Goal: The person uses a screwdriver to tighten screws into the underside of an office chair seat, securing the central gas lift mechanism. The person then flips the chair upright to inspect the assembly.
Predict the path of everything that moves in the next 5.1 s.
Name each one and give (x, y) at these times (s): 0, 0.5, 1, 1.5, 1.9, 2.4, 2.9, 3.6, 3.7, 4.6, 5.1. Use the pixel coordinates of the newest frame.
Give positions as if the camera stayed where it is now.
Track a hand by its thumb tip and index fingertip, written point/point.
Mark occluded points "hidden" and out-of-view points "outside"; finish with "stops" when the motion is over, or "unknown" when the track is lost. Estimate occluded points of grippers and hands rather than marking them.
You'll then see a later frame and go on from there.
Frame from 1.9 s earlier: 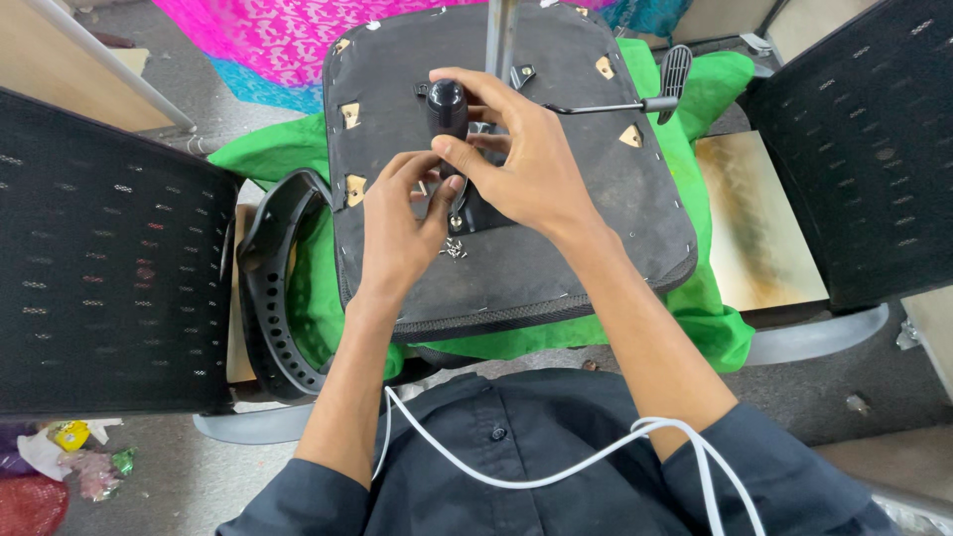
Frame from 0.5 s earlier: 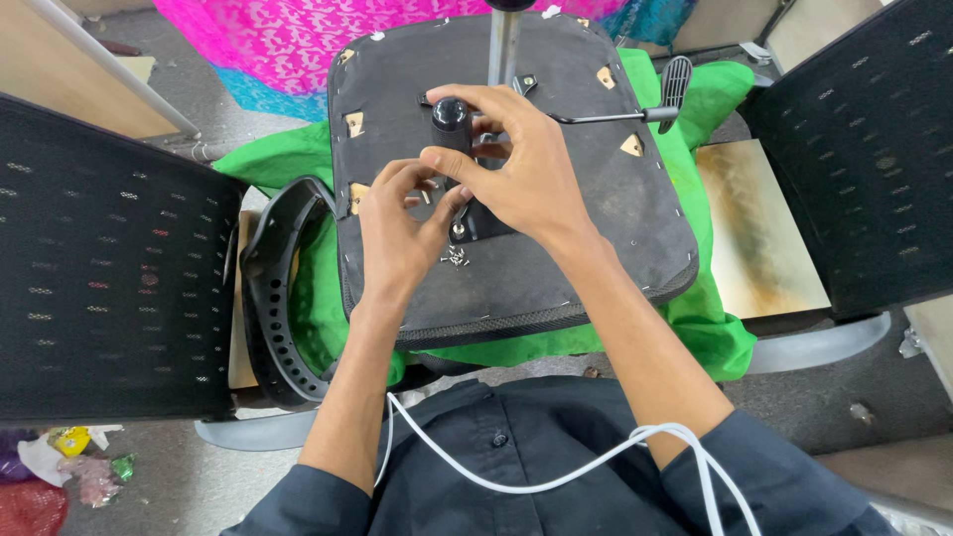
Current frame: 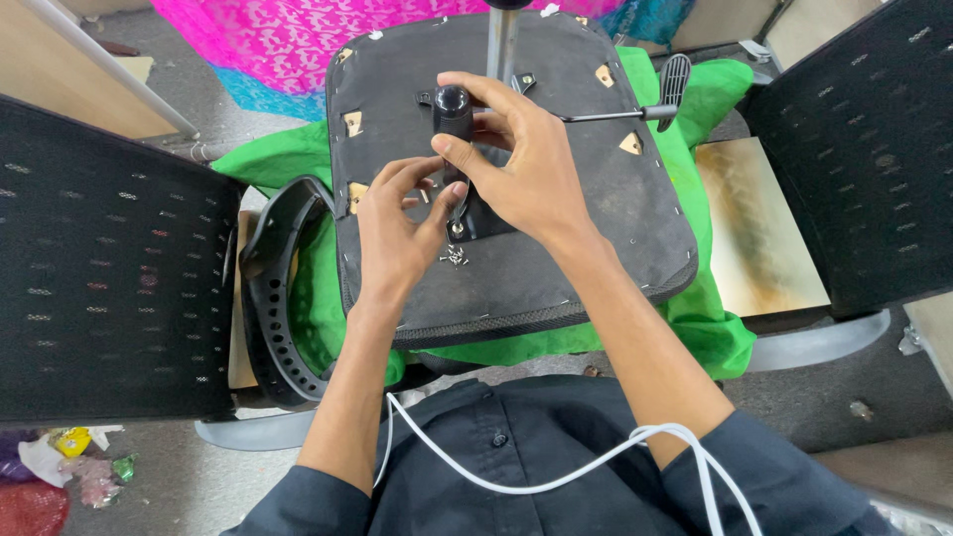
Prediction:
right hand: (435, 143)/(442, 76) (442, 139)/(447, 71) (433, 142)/(438, 73) (431, 144)/(437, 76) (430, 149)/(433, 75) (437, 158)/(433, 80) (431, 146)/(431, 73) (431, 161)/(436, 94) (431, 159)/(437, 93) (424, 167)/(428, 96) (437, 169)/(444, 102)

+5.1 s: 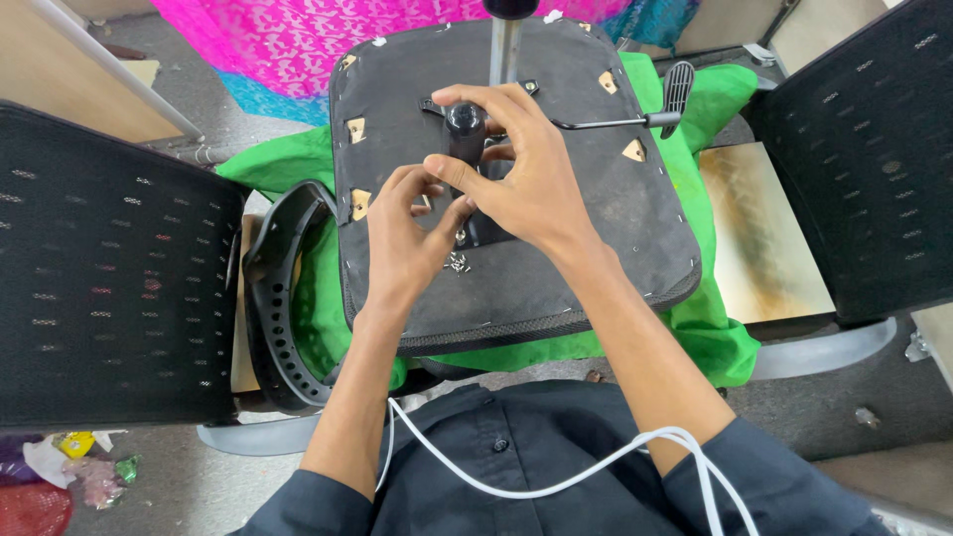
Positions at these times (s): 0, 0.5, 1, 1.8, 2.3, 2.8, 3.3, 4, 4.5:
right hand: (438, 172)/(446, 106) (434, 164)/(444, 94) (436, 164)/(441, 100) (439, 160)/(442, 83) (430, 160)/(435, 90) (429, 160)/(436, 88) (426, 160)/(436, 91) (437, 152)/(444, 79) (444, 156)/(443, 74)

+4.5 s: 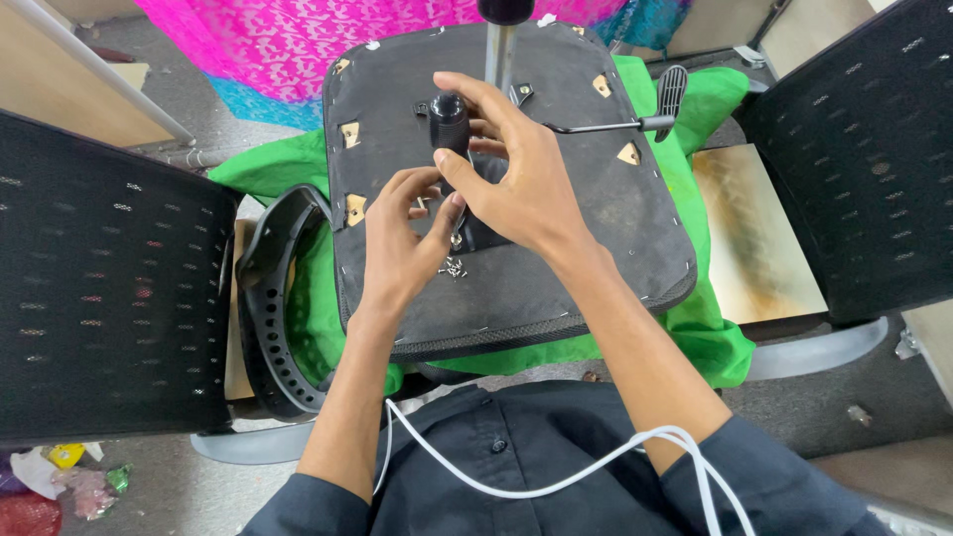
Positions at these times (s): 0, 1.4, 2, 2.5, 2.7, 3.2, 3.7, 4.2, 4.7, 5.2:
black-handled screwdriver: (451, 144) (452, 143) (448, 143) (457, 149) (456, 154) (473, 146) (492, 139) (525, 130) (585, 125) (627, 125)
silver bolt: (456, 238) (455, 237) (455, 235) (457, 239) (459, 242) (455, 235) (454, 231) (412, 216) (437, 222) (444, 223)
left hand: (463, 196)/(447, 168) (462, 193)/(449, 167) (462, 194)/(446, 169) (467, 203)/(451, 179) (474, 206)/(446, 185) (418, 187)/(427, 172) (459, 244)/(455, 220) (408, 211)/(405, 201) (434, 226)/(421, 208) (481, 195)/(475, 197)
right hand: (441, 157)/(439, 75) (437, 152)/(442, 83) (437, 157)/(439, 83) (437, 165)/(443, 91) (433, 171)/(444, 101) (454, 143)/(476, 90) (477, 127)/(504, 80) (527, 108)/(561, 66) (591, 97)/(621, 62) (617, 107)/(651, 65)

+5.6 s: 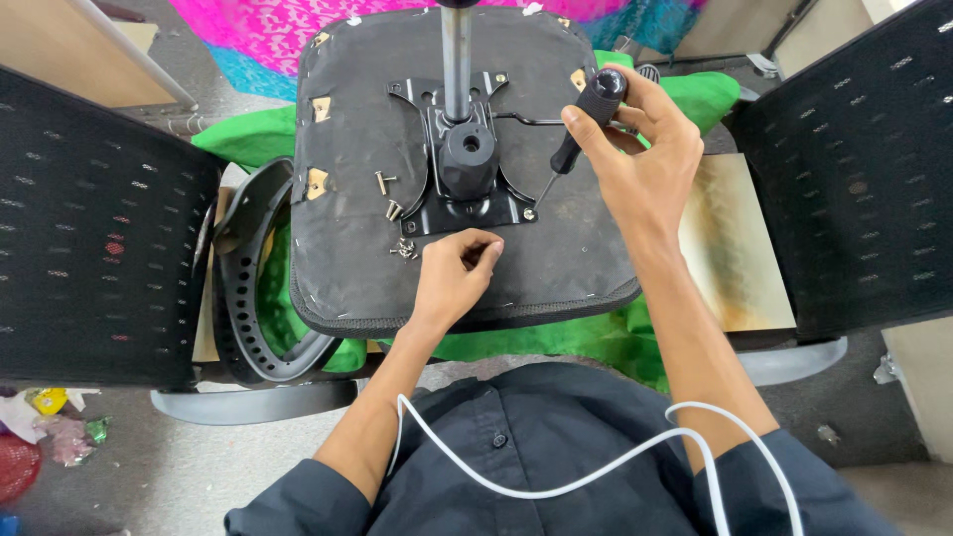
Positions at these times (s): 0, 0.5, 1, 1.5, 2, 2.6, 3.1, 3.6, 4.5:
black-handled screwdriver: (581, 128) (582, 131) (589, 131) (591, 130) (599, 133) (607, 135) (611, 137) (607, 132) (617, 136)
silver bolt: (529, 214) (529, 214) (529, 214) (529, 214) (540, 216) (546, 217) stops
left hand: (499, 245)/(497, 241) (494, 240)/(494, 235) (543, 233)/(535, 192) (541, 225)/(538, 200) (543, 225)/(540, 210) stops
right hand: (570, 112)/(602, 66) (581, 124)/(601, 65) (569, 122)/(596, 76) (568, 120)/(602, 78) (584, 119)/(615, 79) (596, 115)/(618, 94) (610, 119)/(628, 79) (614, 116)/(643, 72) (623, 111)/(641, 85)

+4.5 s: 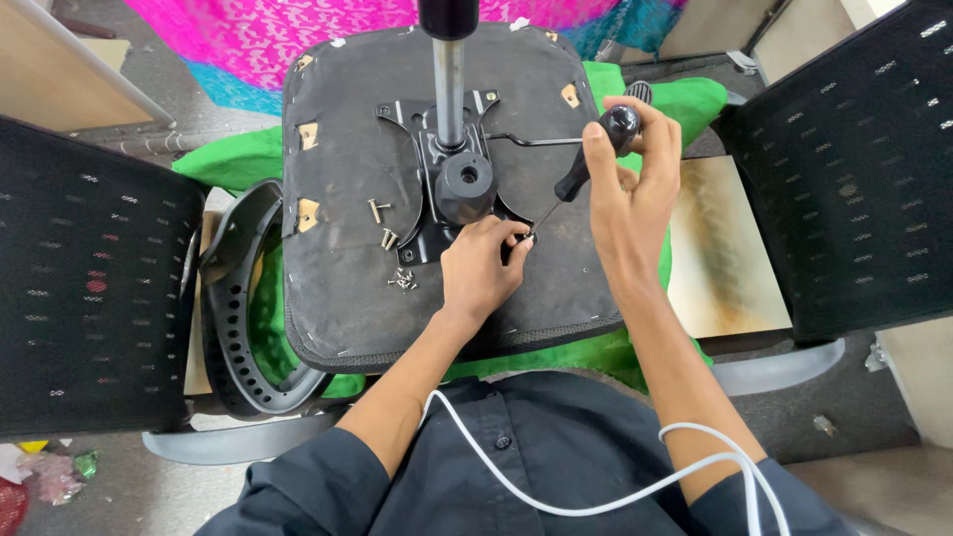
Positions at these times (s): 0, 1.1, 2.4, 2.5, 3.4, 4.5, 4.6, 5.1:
right hand: (592, 134)/(608, 108) (585, 144)/(610, 102) (584, 142)/(615, 108) (580, 143)/(613, 110) (580, 150)/(620, 106) (569, 149)/(603, 105) stops

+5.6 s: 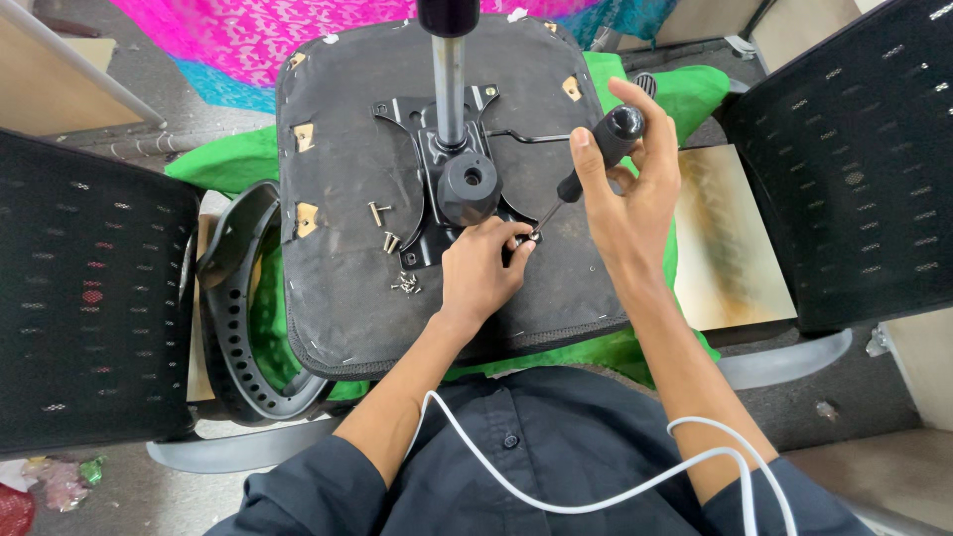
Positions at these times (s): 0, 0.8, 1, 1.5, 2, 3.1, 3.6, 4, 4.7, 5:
black-handled screwdriver: (590, 161) (586, 152) (595, 161) (581, 154) (590, 160) (589, 163) (594, 160) (603, 177) (593, 171) (593, 171)
right hand: (578, 134)/(613, 86) (579, 135)/(612, 98) (580, 145)/(603, 108) (570, 148)/(606, 106) (566, 141)/(604, 92) (570, 143)/(594, 104) (596, 180)/(601, 126) (591, 175)/(605, 155) (586, 152)/(600, 148) (612, 193)/(582, 152)

